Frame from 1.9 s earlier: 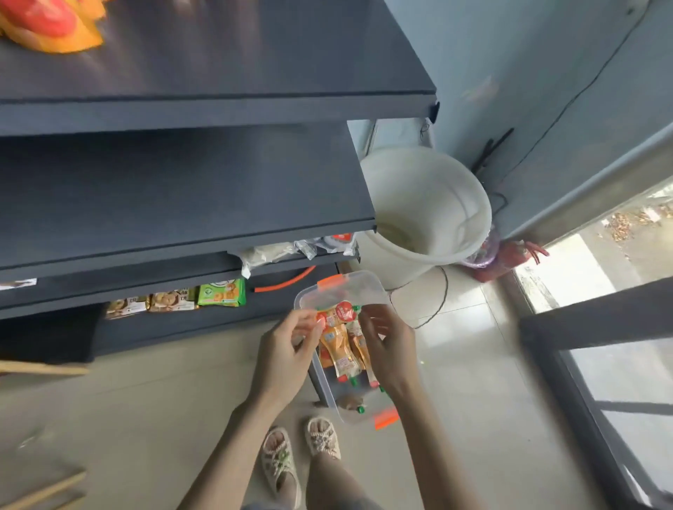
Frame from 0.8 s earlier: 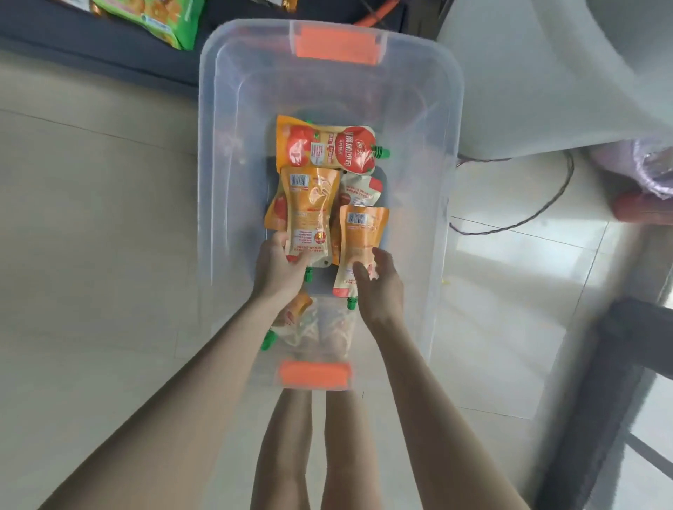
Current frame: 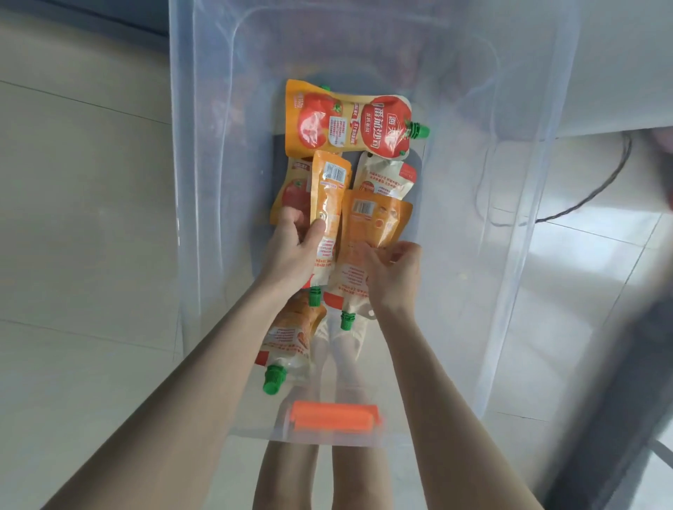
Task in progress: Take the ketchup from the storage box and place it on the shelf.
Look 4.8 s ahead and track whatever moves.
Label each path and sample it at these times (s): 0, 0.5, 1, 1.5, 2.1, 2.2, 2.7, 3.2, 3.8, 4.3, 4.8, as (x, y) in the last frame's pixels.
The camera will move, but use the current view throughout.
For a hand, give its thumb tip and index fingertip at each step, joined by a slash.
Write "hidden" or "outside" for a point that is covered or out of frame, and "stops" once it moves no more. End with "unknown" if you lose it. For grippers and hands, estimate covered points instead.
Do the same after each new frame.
ketchup pouch with green cap: (327, 219) (328, 233) hidden hidden hidden hidden hidden hidden hidden hidden hidden
ketchup pouch with green cap: (366, 250) (374, 264) hidden hidden hidden hidden hidden hidden hidden hidden hidden
left hand: (323, 213)/(314, 213) (315, 211)/(321, 201) unknown
right hand: (360, 241)/(384, 245) (374, 248)/(372, 237) unknown

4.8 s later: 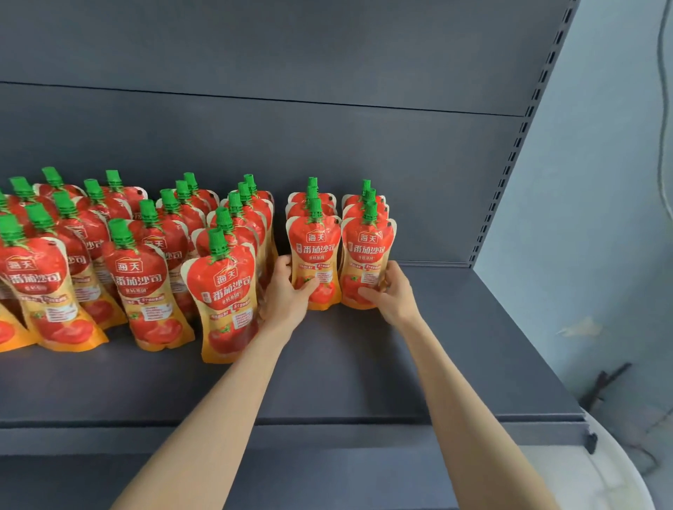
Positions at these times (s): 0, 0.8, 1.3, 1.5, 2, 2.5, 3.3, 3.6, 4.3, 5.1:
left hand: (322, 276)/(303, 258) (313, 273)/(296, 252) (308, 289)/(283, 261) (304, 311)/(292, 285) (226, 337)/(207, 326) (209, 330)/(204, 315) outside outside outside outside
right hand: (359, 290)/(371, 272) (363, 283)/(373, 269) (367, 291)/(382, 269) (355, 301)/(361, 290) (242, 308)/(253, 292) (226, 313)/(238, 312) outside outside outside outside

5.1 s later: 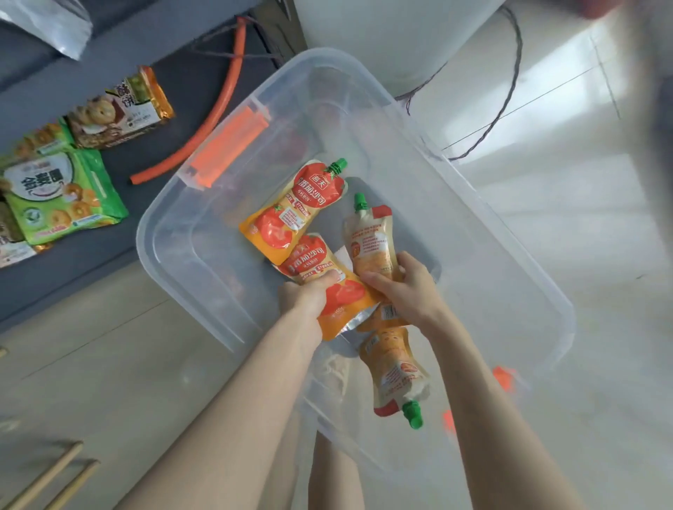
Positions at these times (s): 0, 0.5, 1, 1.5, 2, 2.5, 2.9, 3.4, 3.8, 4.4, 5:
ketchup pouch with green cap: (328, 284) outside hidden hidden hidden hidden hidden hidden hidden hidden hidden
ketchup pouch with green cap: (375, 258) (371, 419) hidden hidden hidden hidden hidden hidden hidden hidden hidden
left hand: (343, 267)/(321, 278) outside/(227, 419) unknown
right hand: (361, 270)/(376, 268) (429, 360)/(320, 347) unknown

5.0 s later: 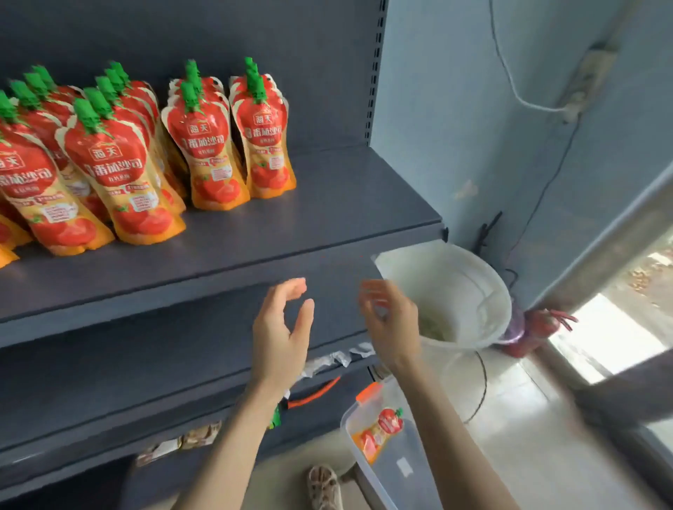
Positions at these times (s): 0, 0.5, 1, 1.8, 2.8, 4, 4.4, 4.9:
ketchup pouch with green cap: (379, 433) (379, 433) (379, 433) (379, 433) (394, 447) (282, 480) (127, 326) (189, 183)
ketchup pouch with green cap: outside outside outside (418, 497) (420, 470) (343, 419) (253, 298) (263, 173)
left hand: (309, 301)/(309, 283) (402, 485)/(406, 476) outside (411, 454)/(414, 459) (397, 447)/(385, 447) (280, 457)/(273, 445) (144, 314)/(144, 304) (197, 181)/(183, 173)
right hand: (364, 298)/(359, 290) (451, 485)/(443, 480) outside (420, 482)/(419, 470) (418, 453)/(418, 453) (327, 420)/(335, 400) (236, 293)/(248, 277) (252, 169)/(262, 159)

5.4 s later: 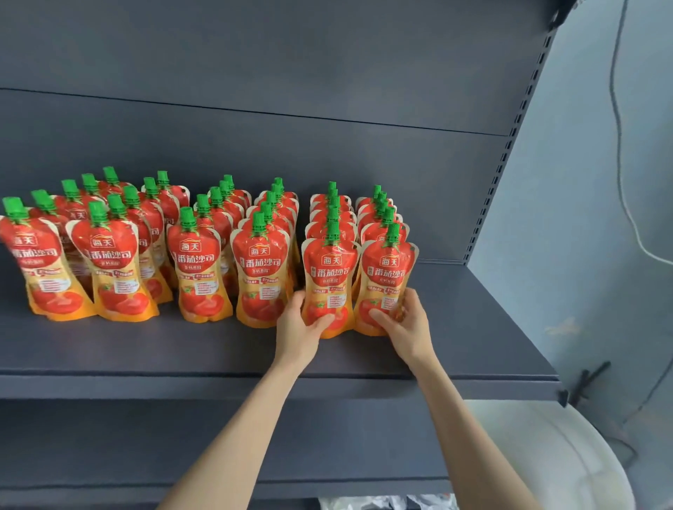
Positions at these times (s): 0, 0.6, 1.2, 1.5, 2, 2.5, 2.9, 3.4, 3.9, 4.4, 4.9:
left hand: (336, 311)/(319, 290) (334, 304)/(314, 283) (330, 305)/(312, 282) (329, 307)/(305, 283) (270, 305)/(243, 289) (264, 288)/(243, 275) (262, 290)/(247, 276) (208, 297)/(189, 286) (202, 292)/(181, 276) stops
right hand: (370, 310)/(386, 294) (371, 302)/(388, 286) (375, 301)/(388, 285) (372, 303)/(391, 284) (331, 308)/(349, 289) (312, 302)/(350, 277) (311, 300)/(350, 276) (259, 294)/(287, 278) (245, 298)/(290, 276) stops

